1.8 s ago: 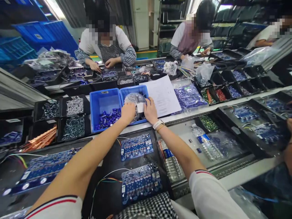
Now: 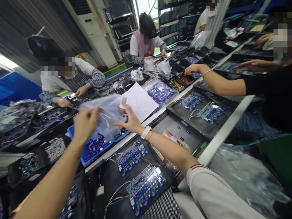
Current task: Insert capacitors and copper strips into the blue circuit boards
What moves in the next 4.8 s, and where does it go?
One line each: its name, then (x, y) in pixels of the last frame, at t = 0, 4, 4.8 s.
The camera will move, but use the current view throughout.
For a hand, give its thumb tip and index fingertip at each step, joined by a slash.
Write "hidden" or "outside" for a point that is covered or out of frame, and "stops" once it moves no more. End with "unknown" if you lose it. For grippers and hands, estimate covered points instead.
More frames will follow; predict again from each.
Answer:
clear plastic bag with label: (105, 116) (87, 142) (65, 140)
left hand: (100, 110)/(100, 114) (86, 134)/(84, 137) unknown
right hand: (116, 122)/(123, 102) (112, 135)/(110, 131) (75, 132)/(81, 123)

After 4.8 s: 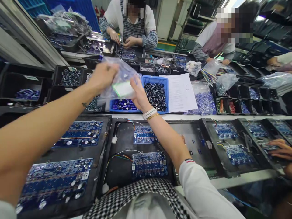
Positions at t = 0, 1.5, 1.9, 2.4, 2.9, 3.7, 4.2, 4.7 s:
clear plastic bag with label: (119, 80) (219, 216) hidden hidden hidden hidden hidden hidden
handful of black capacitors: hidden (153, 92) (162, 153) (153, 170) (157, 163) (153, 161) (156, 161) (156, 163)
right hand: (132, 80)/(135, 75) (211, 218)/(203, 207) (183, 163)/(181, 148) (164, 138)/(159, 137) (161, 133)/(160, 134) (160, 139)/(156, 135) (163, 143)/(161, 144) (163, 143)/(160, 143)

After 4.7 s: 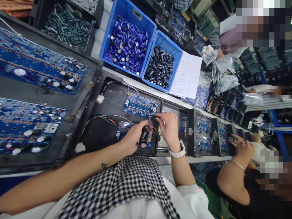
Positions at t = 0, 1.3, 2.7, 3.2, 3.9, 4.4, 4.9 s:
handful of black capacitors: (145, 135) (146, 138) (144, 142) (138, 143) (134, 168) (130, 165) (134, 172)
left hand: (149, 122)/(153, 128) (150, 124)/(154, 125) (151, 132)/(155, 134) (143, 130)/(145, 140) (145, 155)/(148, 161) (142, 152)/(141, 156) (145, 159)/(148, 163)
right hand: (156, 119)/(153, 118) (158, 112)/(155, 112) (159, 117)/(158, 117) (157, 118)/(155, 119) (151, 141)/(148, 139) (150, 143)/(145, 139) (152, 149)/(147, 149)

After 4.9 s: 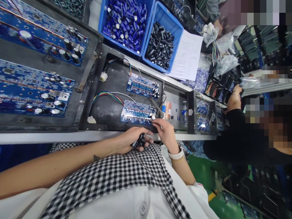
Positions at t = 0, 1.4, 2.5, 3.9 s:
handful of black capacitors: (141, 141) (144, 141) (170, 51) hidden
left hand: (150, 131)/(153, 134) (153, 133)/(154, 134) (174, 41)/(172, 55) unknown
right hand: (155, 124)/(151, 123) (158, 120)/(154, 119) (166, 127)/(167, 124) (156, 127)/(152, 125)

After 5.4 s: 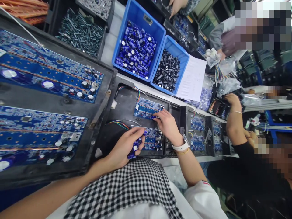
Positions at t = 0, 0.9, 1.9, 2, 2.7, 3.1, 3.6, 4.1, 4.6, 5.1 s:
handful of blue capacitors: (136, 146) (134, 148) (133, 142) (132, 142) (132, 145) (136, 145) (134, 145) (134, 137) (131, 137) (144, 156)
blue capacitor: hidden hidden hidden hidden (133, 130) (137, 113) (137, 112) hidden hidden hidden
left hand: (146, 130)/(145, 133) (142, 131)/(146, 132) (137, 127)/(138, 130) (136, 126)/(137, 129) (134, 125)/(138, 130) (141, 133)/(145, 132) (142, 133)/(144, 129) (138, 129)/(142, 128) (135, 127)/(139, 125) (147, 149)/(153, 146)
right hand: (155, 118)/(152, 117) (148, 117)/(145, 115) (148, 118)/(142, 114) (147, 119)/(142, 114) (135, 130)/(134, 127) (139, 113)/(137, 112) (138, 113)/(137, 113) (136, 114)/(137, 114) (136, 116)/(137, 114) (189, 143)/(186, 140)

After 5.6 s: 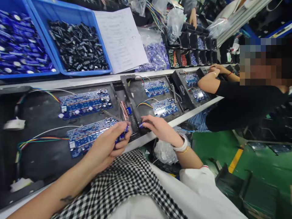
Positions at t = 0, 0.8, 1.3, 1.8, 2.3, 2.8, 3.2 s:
handful of blue capacitors: (121, 134) (153, 106) (149, 107) (151, 111) (146, 107) (146, 111) hidden
blue capacitor: (142, 125) (159, 92) (158, 92) hidden hidden hidden hidden
left hand: (128, 126)/(131, 127) (154, 99)/(158, 99) (151, 98)/(154, 98) (153, 105)/(156, 102) (147, 102)/(150, 101) (147, 101)/(153, 104) (160, 119)/(162, 126)
right hand: (146, 120)/(144, 119) (161, 91)/(158, 91) (160, 91)/(156, 92) (155, 92)/(152, 93) (155, 93)/(150, 94) (147, 96)/(146, 97) (147, 95)/(145, 95)

